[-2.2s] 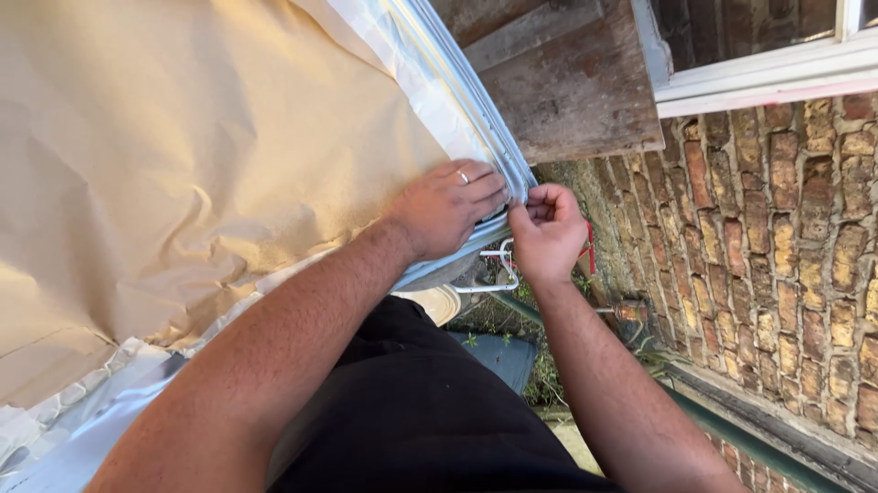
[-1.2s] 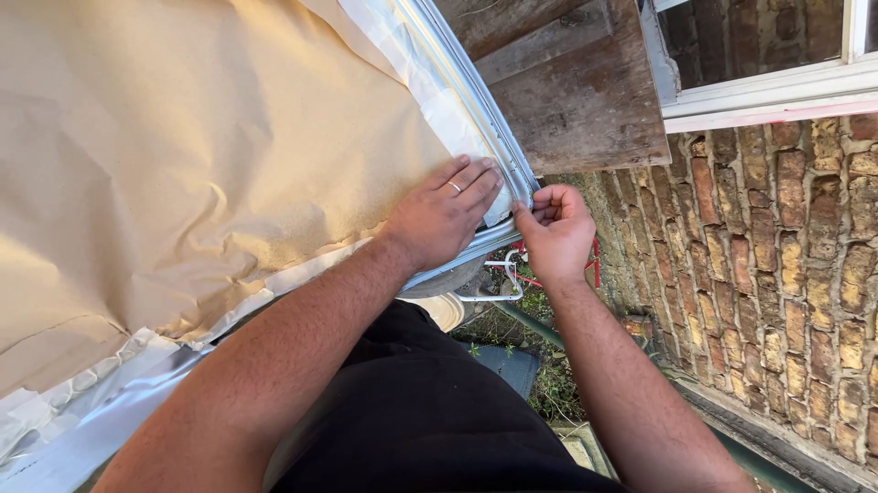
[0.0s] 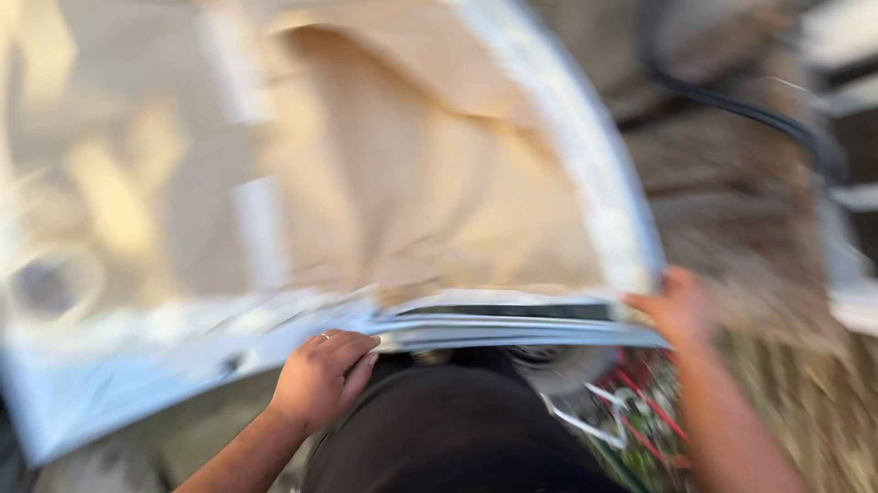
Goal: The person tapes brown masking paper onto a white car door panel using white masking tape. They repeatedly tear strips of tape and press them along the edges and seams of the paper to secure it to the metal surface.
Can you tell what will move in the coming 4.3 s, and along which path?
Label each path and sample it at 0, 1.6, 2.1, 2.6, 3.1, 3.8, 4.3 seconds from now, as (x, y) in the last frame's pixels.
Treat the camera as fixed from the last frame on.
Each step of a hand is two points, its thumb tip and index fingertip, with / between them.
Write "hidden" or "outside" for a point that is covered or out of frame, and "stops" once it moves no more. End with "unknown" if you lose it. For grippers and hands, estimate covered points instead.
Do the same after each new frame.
roll of masking tape: (55, 285) (159, 380) (134, 195) (130, 204) stops
short strip of masking tape: hidden hidden hidden (56, 383) (457, 355) (540, 357) (498, 164)
brown masking paper: (398, 164) (398, 164) (398, 164) (398, 164) (398, 164) (423, 171) (420, 145)
right hand: (630, 304)/(664, 279) (67, 446)/(88, 424) (127, 245)/(72, 221) outside/(19, 411) (484, 373)/(487, 368) (554, 358)/(556, 344) (509, 156)/(514, 143)

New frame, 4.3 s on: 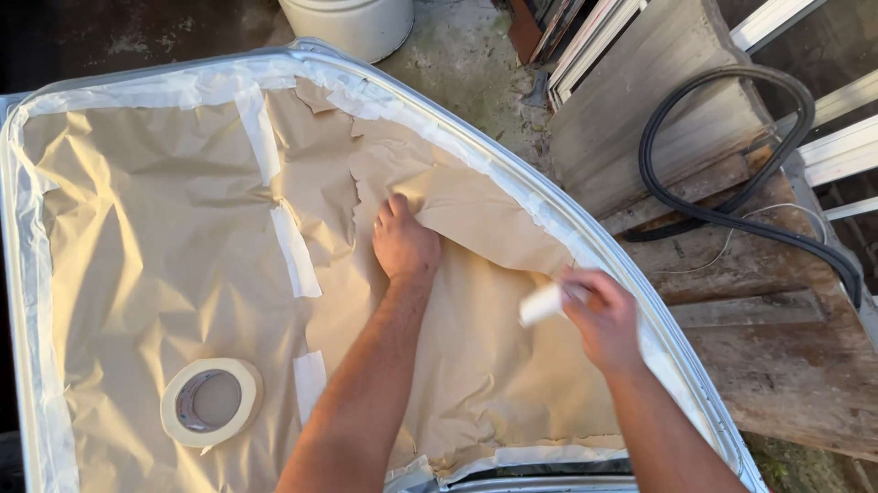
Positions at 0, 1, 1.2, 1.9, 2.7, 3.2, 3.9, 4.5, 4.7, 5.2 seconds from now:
short strip of masking tape: (545, 303) (502, 264) (505, 264) (500, 268) (496, 269) (483, 278) stops
brown masking paper: (460, 281) (436, 263) (440, 263) (442, 268) (458, 284) (451, 297) (451, 284) (454, 274) (453, 271) (438, 263)
left hand: (411, 227)/(406, 209) (369, 205)/(342, 210) (351, 195)/(359, 200) (405, 181)/(369, 184) (454, 185)/(421, 204) (475, 208)/(444, 209) (405, 174)/(415, 179) (444, 156)/(418, 171) (441, 158)/(422, 170) (407, 152)/(395, 129)
right hand: (554, 295)/(556, 281) (519, 246)/(512, 244) (520, 248)/(515, 246) (514, 250)/(509, 248) (510, 254)/(506, 249) (490, 269)/(490, 256) stops

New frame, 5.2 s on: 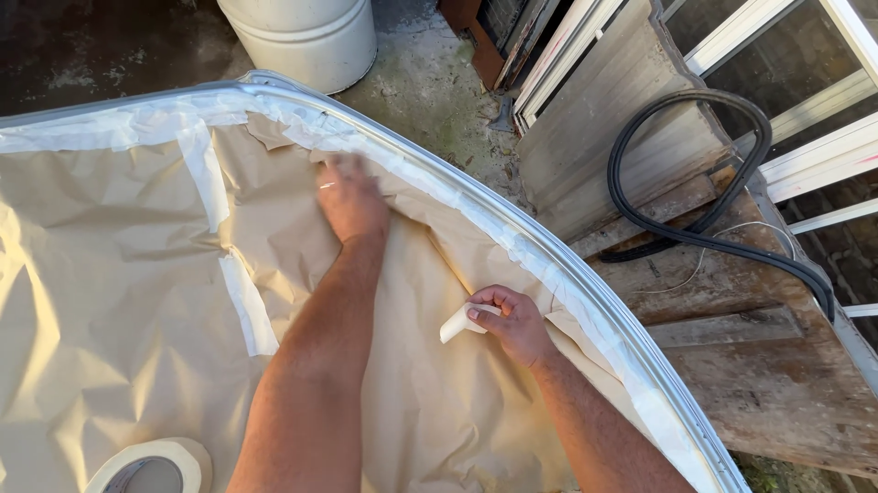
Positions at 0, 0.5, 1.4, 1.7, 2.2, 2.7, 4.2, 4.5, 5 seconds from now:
roll of masking tape: (151, 471) (151, 471) (151, 471) (151, 471) (151, 471) (151, 471) (151, 471) outside outside
short strip of masking tape: (464, 322) (466, 316) (410, 252) (405, 243) (403, 240) (381, 230) (361, 261) stops
brown masking paper: (412, 315) (416, 319) (416, 338) (380, 348) stops
left hand: (372, 183)/(357, 160) (444, 223)/(448, 221) (423, 251)/(417, 239) (422, 274)/(392, 204) (407, 240)/(384, 214) (419, 259)/(421, 239) outside/(147, 490) outside outside
right hand: (468, 313)/(468, 303) (471, 310)/(471, 299) (432, 245)/(433, 239) (428, 237)/(435, 238) (422, 242)/(435, 244) (441, 235)/(449, 234) outside outside outside

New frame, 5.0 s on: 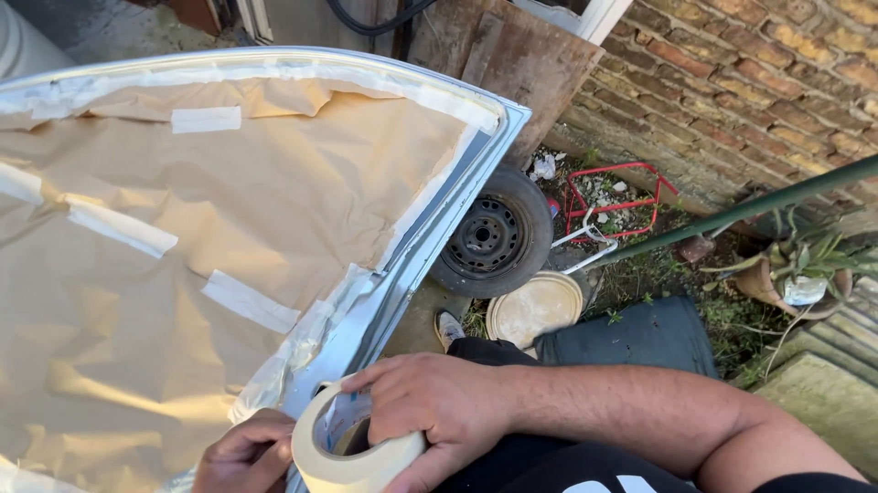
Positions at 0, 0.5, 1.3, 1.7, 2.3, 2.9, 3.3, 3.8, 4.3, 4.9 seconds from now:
roll of masking tape: (354, 438) (374, 377) (234, 354) (209, 365) hidden hidden hidden hidden hidden hidden
long strip of masking tape: hidden (335, 459) outside outside (494, 263) (512, 161) stops
left hand: (291, 451)/(293, 438) (278, 479)/(285, 465) outside outside (491, 262)/(458, 269) (486, 192)/(485, 184) (497, 192)/(471, 185) (499, 195)/(477, 189) stops
right hand: (394, 492)/(395, 449) (364, 448)/(314, 404) (264, 386)/(214, 391) (294, 413)/(298, 416) (527, 247)/(532, 251) (540, 137)/(534, 123) (537, 138)/(530, 121) stops

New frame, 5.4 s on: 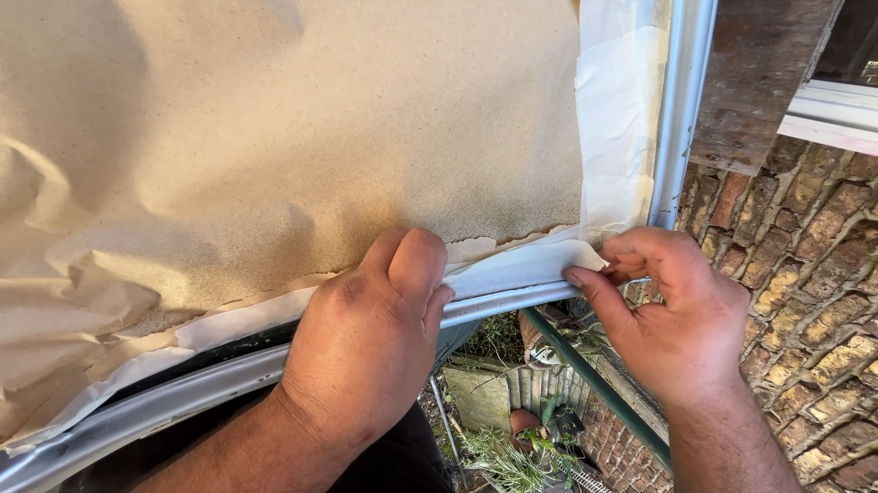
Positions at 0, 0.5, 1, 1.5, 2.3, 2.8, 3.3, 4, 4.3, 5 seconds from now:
long strip of masking tape: (521, 268) (513, 269) (509, 282) (518, 279) (510, 274) (498, 281) (519, 288) (519, 283) (517, 298) (525, 396)
left hand: (435, 299)/(423, 272) (403, 315)/(421, 265) (403, 312)/(422, 264) (414, 309)/(433, 292) (407, 304)/(412, 284) (411, 297)/(417, 285) (409, 301)/(416, 290) (440, 281)/(426, 273) (445, 292)/(431, 271) (443, 329)/(485, 295)
right hand: (580, 269)/(622, 246) (587, 274)/(617, 248) (583, 263)/(605, 244) (592, 278)/(609, 240) (591, 259)/(621, 247) (550, 295)/(545, 273) (589, 309)/(592, 307) (581, 313)/(583, 268) (542, 320)/(539, 285) (487, 345)/(553, 283)

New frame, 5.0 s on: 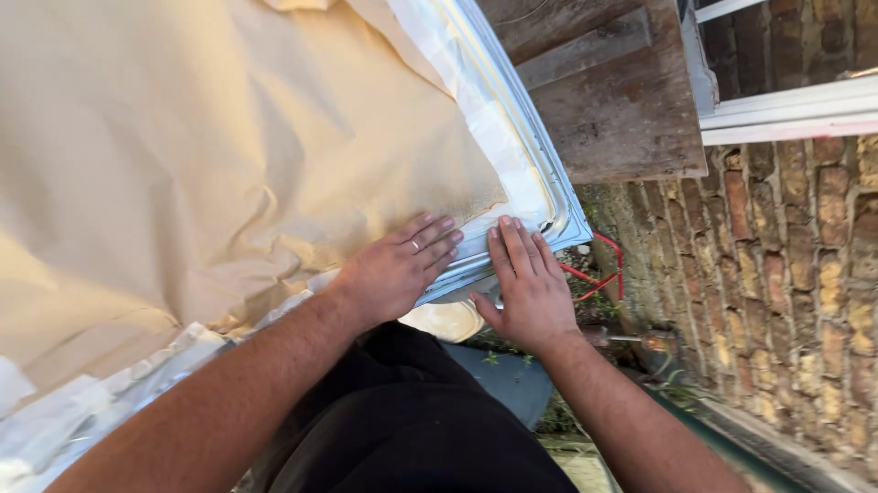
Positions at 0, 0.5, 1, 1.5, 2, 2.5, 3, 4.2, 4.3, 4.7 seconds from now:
strip of masking tape: hidden hidden hidden hidden hidden hidden outside (424, 235) (431, 235) (485, 256)
left hand: (434, 275)/(454, 247) (414, 312)/(428, 247) (288, 404)/(269, 337) outside outside outside outside (403, 242)/(363, 222) (410, 287)/(409, 258) (482, 328)/(506, 244)
right hand: (474, 292)/(492, 229) (464, 290)/(484, 228) (439, 309)/(445, 253) (335, 349)/(345, 347) outside outside outside (522, 480)/(517, 475) (520, 484)/(518, 479) outside

